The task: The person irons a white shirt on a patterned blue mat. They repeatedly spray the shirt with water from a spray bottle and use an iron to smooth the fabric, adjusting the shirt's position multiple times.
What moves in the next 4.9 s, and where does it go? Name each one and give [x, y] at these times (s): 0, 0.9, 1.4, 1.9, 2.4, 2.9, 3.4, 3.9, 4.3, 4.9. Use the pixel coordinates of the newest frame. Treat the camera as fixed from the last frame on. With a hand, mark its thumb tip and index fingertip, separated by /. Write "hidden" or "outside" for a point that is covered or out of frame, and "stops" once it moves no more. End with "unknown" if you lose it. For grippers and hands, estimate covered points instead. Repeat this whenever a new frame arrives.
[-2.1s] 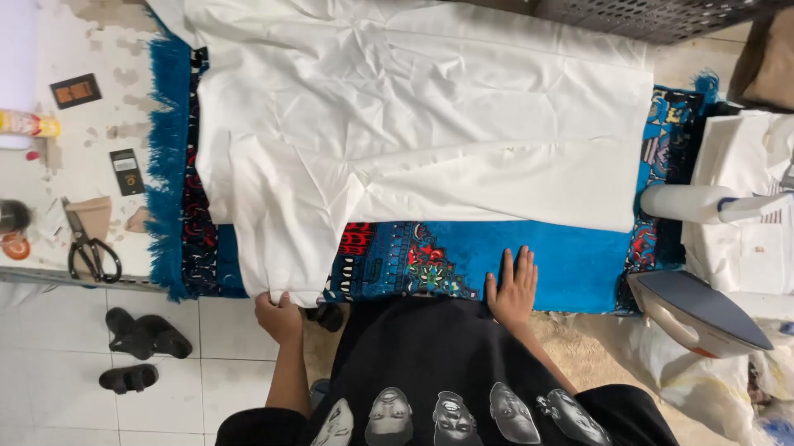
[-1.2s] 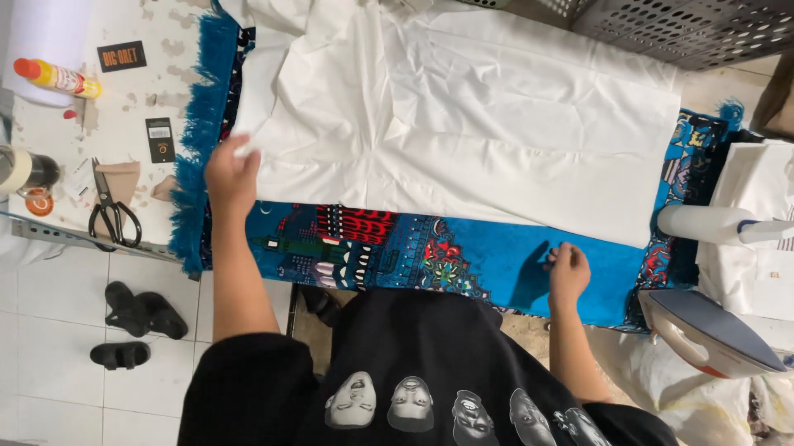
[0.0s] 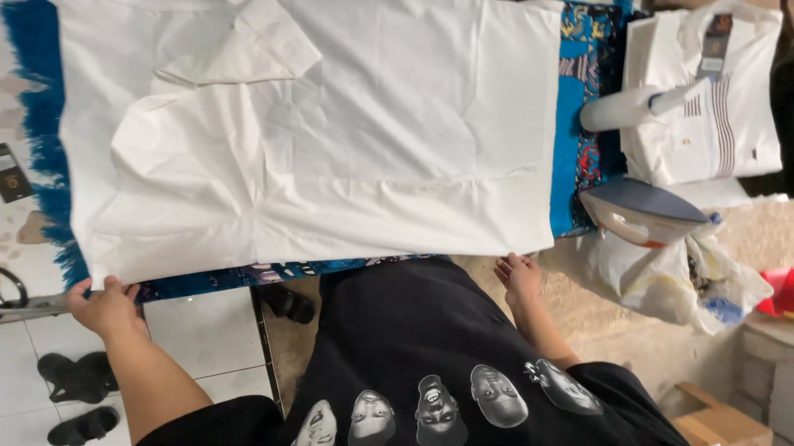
white shirt: [316, 136] [334, 131] [346, 135] [341, 131] [326, 144] [319, 126] [351, 144] [351, 144] [351, 144] [308, 167]
left hand: [110, 281]/[91, 279] [85, 218]/[75, 216] [79, 261]/[65, 260] [86, 271]/[53, 271] [78, 267]/[41, 272] [256, 164]/[250, 164] [341, 233]/[330, 206] [226, 255]/[186, 257] [169, 264]/[142, 258] [123, 267]/[105, 262]
right hand: [512, 253]/[511, 256] [534, 161]/[536, 167] [489, 240]/[512, 195] [510, 240]/[491, 214] [530, 242]/[514, 213] [532, 242]/[522, 208] [494, 184]/[503, 155] [478, 244]/[490, 197] [507, 252]/[517, 213] [504, 224]/[511, 212]

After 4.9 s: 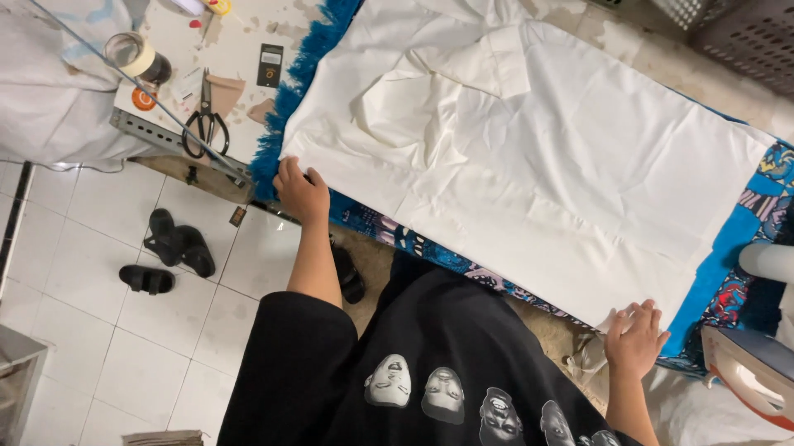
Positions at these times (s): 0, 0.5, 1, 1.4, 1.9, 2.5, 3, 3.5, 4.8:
white shirt: [515, 161] [474, 136] [489, 140] [488, 132] [478, 135] [480, 139] [498, 115] [482, 122] [505, 150]
left hand: [306, 168]/[297, 158] [303, 159]/[291, 153] [364, 156]/[365, 146] [364, 163]/[360, 138] [280, 171]/[279, 164] [286, 166]/[283, 155] [281, 161]/[283, 158] [280, 151]/[279, 158] [439, 194]/[453, 179]
right hand: [622, 311]/[631, 305] [490, 240]/[510, 223] [394, 194]/[397, 170] [406, 202]/[401, 178] [479, 228]/[492, 207] [390, 121]/[360, 87] [437, 36]/[436, 46] [364, 87]/[351, 59] [643, 278]/[674, 270]

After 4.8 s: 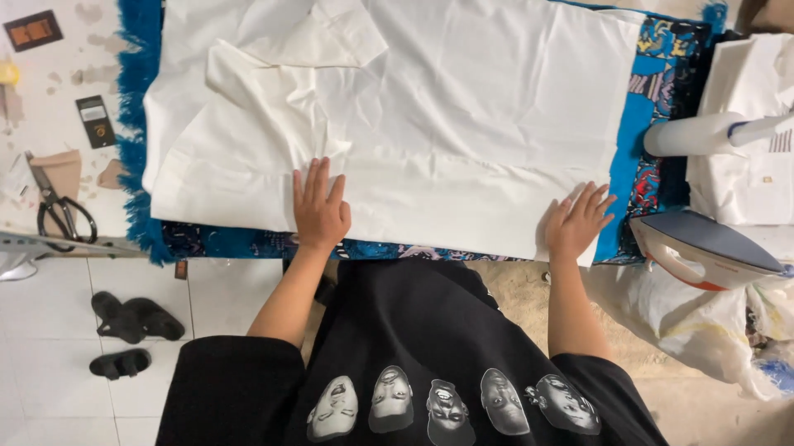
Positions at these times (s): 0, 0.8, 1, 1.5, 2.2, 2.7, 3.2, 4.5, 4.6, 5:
white spray bottle: [705, 135] [705, 135] [705, 135] [687, 123] [477, 280] [405, 309] [383, 322] [405, 317] [410, 315] [444, 310]
left hand: [337, 197]/[344, 175] [360, 233]/[344, 205] [337, 248]/[319, 221] [342, 338]/[335, 323] [259, 257]/[249, 255] [187, 203]/[182, 211] [140, 214]/[141, 213] [258, 241]/[253, 210] [258, 241]/[252, 210] [286, 241]/[283, 207]
right hand: [567, 199]/[592, 181] [549, 217]/[569, 194] [644, 172]/[703, 170] [699, 92]/[727, 116] [459, 279]/[457, 258] [369, 313]/[374, 298] [350, 323]/[355, 311] [399, 303]/[409, 293] [405, 300]/[413, 291] [441, 298]/[449, 290]

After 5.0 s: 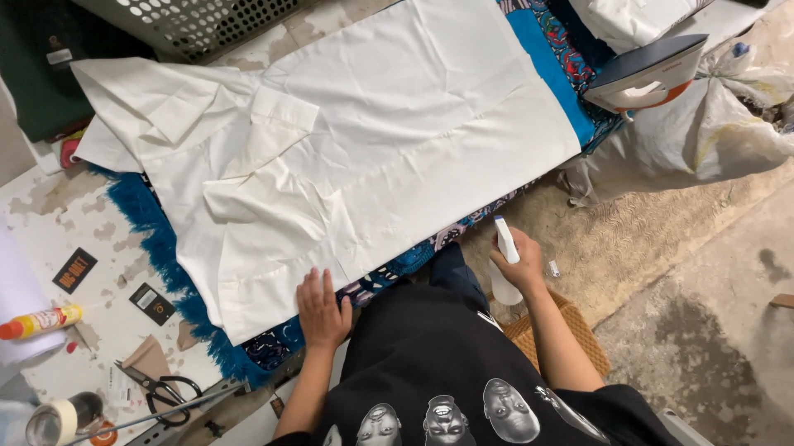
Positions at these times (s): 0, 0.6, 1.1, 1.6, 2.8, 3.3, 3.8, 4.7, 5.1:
white spray bottle: [506, 264] [551, 217] [566, 183] [431, 239] [567, 231] [573, 56] outside [550, 9] [550, 9]
iron with orange handle: [643, 78] [643, 78] [643, 78] [643, 78] [643, 78] [643, 78] [643, 78] [647, 85] [511, 184]
left hand: [348, 295]/[328, 268] [392, 198]/[376, 174] [364, 253]/[331, 245] [300, 327]/[289, 326] [313, 326]/[318, 336] [366, 295]/[352, 319] [426, 244]/[388, 243] [382, 243]/[363, 230] [361, 207]/[346, 183]
right hand: [495, 254]/[497, 243] [540, 200]/[541, 191] [563, 161]/[564, 159] [426, 251]/[418, 237] [559, 202]/[569, 197] [566, 33]/[604, 0] outside [642, 108]/[644, 98] [528, 186]/[528, 181]

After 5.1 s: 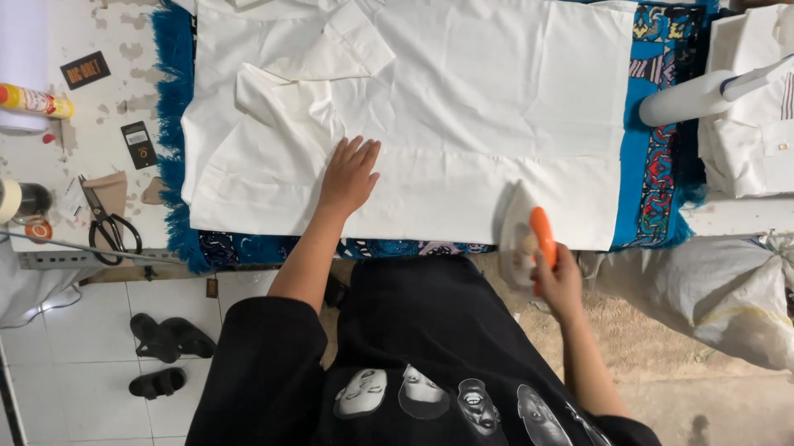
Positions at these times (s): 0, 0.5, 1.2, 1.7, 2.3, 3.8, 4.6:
iron with orange handle: [526, 238] [408, 211] [569, 215] [464, 205] [582, 219] [476, 223] [508, 209]
left hand: [378, 174]/[378, 143] [359, 155]/[347, 148] [383, 206]/[381, 171] [384, 208]/[383, 172] [384, 207]/[382, 172] [374, 219]/[367, 182] [320, 240]/[298, 218]
right hand: [539, 252]/[543, 246] [399, 216]/[410, 220] [577, 207]/[583, 213] [462, 218]/[479, 214] [588, 226]/[594, 220] [477, 243]/[480, 229] [520, 223]/[524, 210]

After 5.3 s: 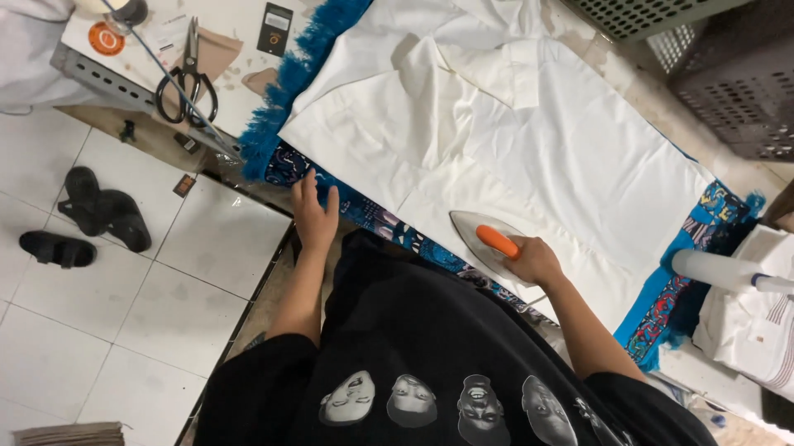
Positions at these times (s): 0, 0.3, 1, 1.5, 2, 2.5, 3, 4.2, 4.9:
white shirt: [502, 155] [508, 156] [491, 136] [484, 133] [474, 132] [476, 134] [479, 141] [503, 162] [526, 152]
iron with orange handle: [491, 245] [421, 203] [373, 170] [414, 207] [318, 157] [367, 175] [411, 205] [499, 244] [614, 337]
left hand: [332, 188]/[313, 172] [304, 134]/[295, 145] [286, 132]/[276, 131] [285, 133]/[277, 135] [254, 137]/[256, 135] [277, 146]/[280, 153] [295, 145]/[289, 145] [285, 134]/[259, 130] [451, 201]/[440, 169]
right hand: [503, 264]/[502, 246] [433, 218]/[435, 203] [383, 187]/[391, 173] [420, 220]/[428, 207] [336, 172]/[339, 158] [381, 190]/[388, 178] [419, 222]/[431, 208] [497, 253]/[504, 252] [626, 340]/[624, 347]

